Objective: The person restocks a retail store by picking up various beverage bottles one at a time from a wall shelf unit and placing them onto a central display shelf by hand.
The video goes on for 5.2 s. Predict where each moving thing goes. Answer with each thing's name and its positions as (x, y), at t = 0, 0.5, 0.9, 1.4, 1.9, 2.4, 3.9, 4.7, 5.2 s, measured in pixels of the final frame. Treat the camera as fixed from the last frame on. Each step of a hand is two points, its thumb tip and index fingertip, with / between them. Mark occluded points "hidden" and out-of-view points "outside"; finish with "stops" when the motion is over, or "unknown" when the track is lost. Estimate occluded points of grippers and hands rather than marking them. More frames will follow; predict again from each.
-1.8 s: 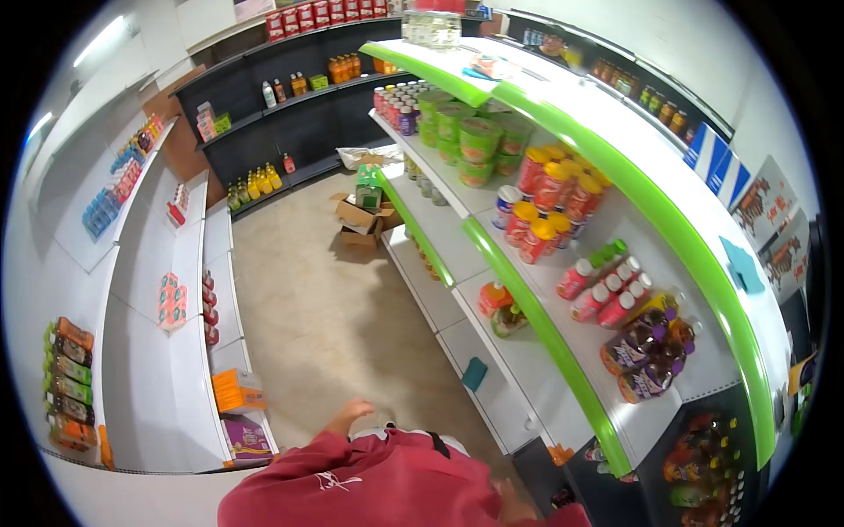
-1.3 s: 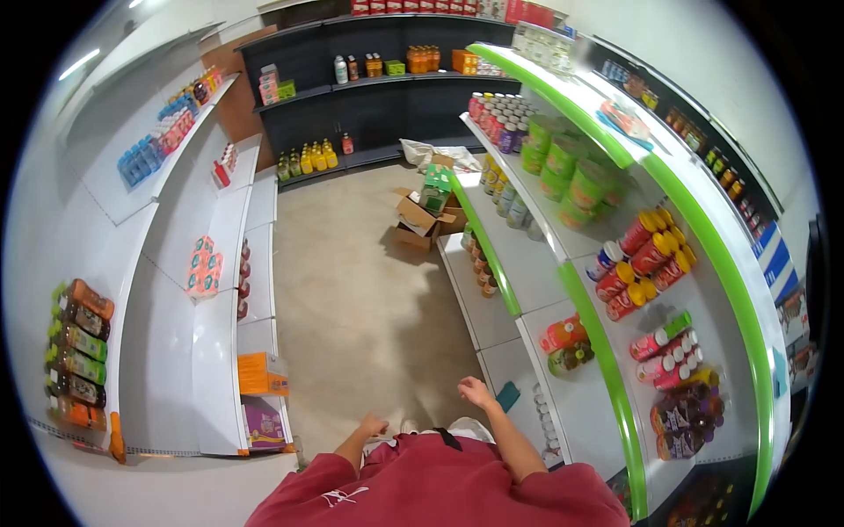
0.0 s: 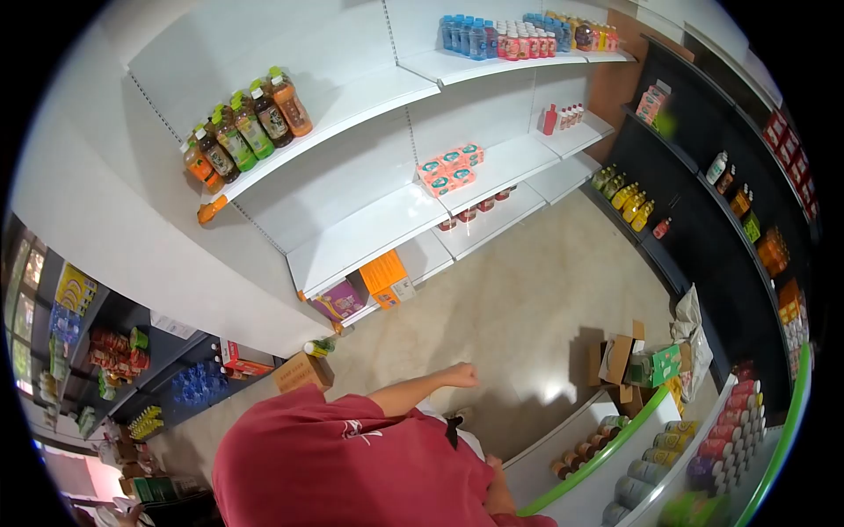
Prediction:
orange drink bottle with white cap: (291, 107) (291, 107) (291, 107) (291, 107) (291, 107) (289, 100) (346, 129) (227, 374) (276, 522)
left hand: (477, 383)/(470, 382) (379, 354)/(375, 360) (387, 302)/(387, 305) (373, 244)/(372, 246) (292, 119)/(280, 116) (296, 109)/(285, 113) (356, 121)/(326, 120) (235, 367)/(207, 402) (273, 510)/outside
right hand: (479, 456)/(482, 453) (499, 410)/(500, 411) (482, 309)/(483, 313) (409, 252)/(408, 253) (313, 109)/(313, 106) (291, 102)/(296, 100) (359, 123)/(339, 134) (233, 353)/(233, 383) (264, 499)/(280, 525)

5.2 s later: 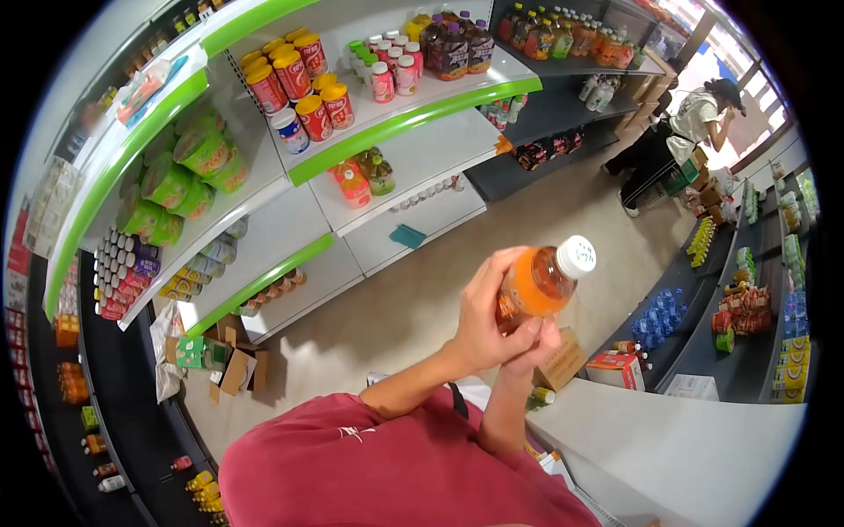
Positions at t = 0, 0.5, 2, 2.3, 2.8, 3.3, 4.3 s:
orange drink bottle with white cap: (538, 283) (628, 224) (536, 64) (524, 54) (502, 53) (471, 40) (451, 36)
left hand: (536, 316)/(526, 255) (641, 242)/(634, 192) (551, 64)/(533, 44) (546, 60)/(528, 38) (520, 55)/(507, 38) (496, 45)/(474, 37) (498, 45)/(469, 34)
right hand: (554, 316)/(535, 273) (640, 249)/(619, 220) (551, 54)/(537, 48) (539, 53)/(532, 39) (518, 52)/(509, 39) (493, 41)/(482, 28) (467, 30)/(464, 24)

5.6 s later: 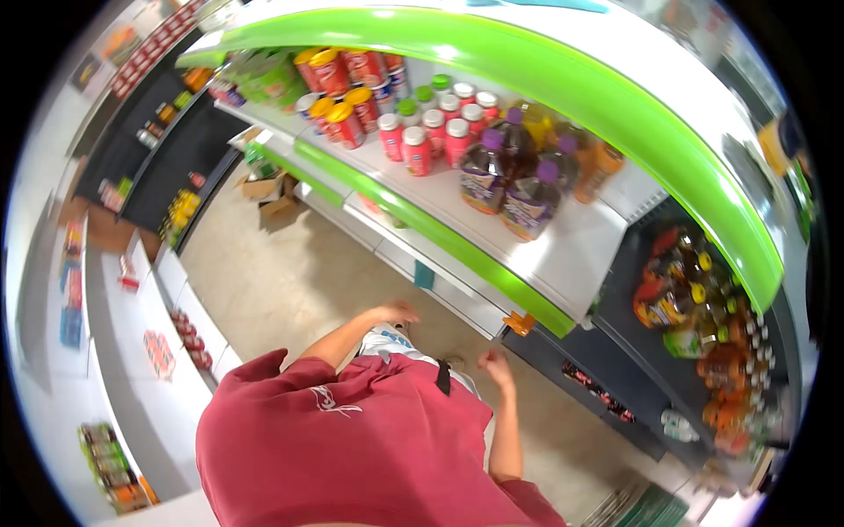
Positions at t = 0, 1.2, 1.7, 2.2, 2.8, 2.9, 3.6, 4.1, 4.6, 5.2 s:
tea bottle with green cap: hidden (94, 431) (94, 431) (94, 431) (94, 431) (94, 431) (94, 431) (91, 433) (88, 415) (95, 396)
left hand: (415, 320)/(416, 320) (279, 357)/(282, 363) (264, 362)/(271, 369) (223, 309)/(228, 315) (199, 339)/(205, 337) (187, 345)/(193, 342) (91, 403)/(94, 408) (86, 425)/(95, 439) (86, 406)/(90, 416) (83, 381)/(84, 401)
right hand: (480, 360)/(479, 360) (321, 312)/(324, 311) (316, 283)/(318, 283) (257, 254)/(260, 254) (241, 296)/(243, 295) (240, 303)/(240, 304) (100, 394)/(99, 393) (88, 421)/(91, 424) (83, 405)/(87, 411) (93, 387)/(101, 401)

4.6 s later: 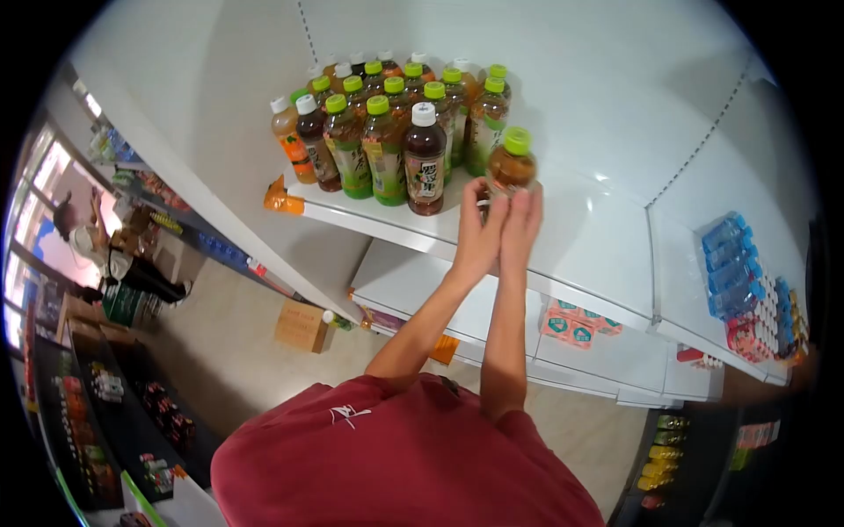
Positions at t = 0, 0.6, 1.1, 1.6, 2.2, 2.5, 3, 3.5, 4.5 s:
tea bottle with green cap: (509, 174) (490, 261) (348, 303) (147, 390) (120, 446) (98, 406) (94, 434) (100, 484) (111, 500)
left hand: (504, 201)/(491, 182) (508, 294)/(472, 234) (355, 356)/(300, 294) (146, 437)/(119, 416) (120, 455)/(112, 466) (92, 407)/(89, 418) (92, 428)/(92, 441) (97, 481)/(100, 494) (115, 492)/(113, 504)
right hand: (521, 191)/(515, 181) (514, 277)/(487, 254) (377, 332)/(347, 289) (161, 398)/(154, 385) (125, 445)/(126, 444) (100, 401)/(100, 404) (91, 424)/(95, 434) (98, 475)/(103, 483) (112, 497)/(109, 500)

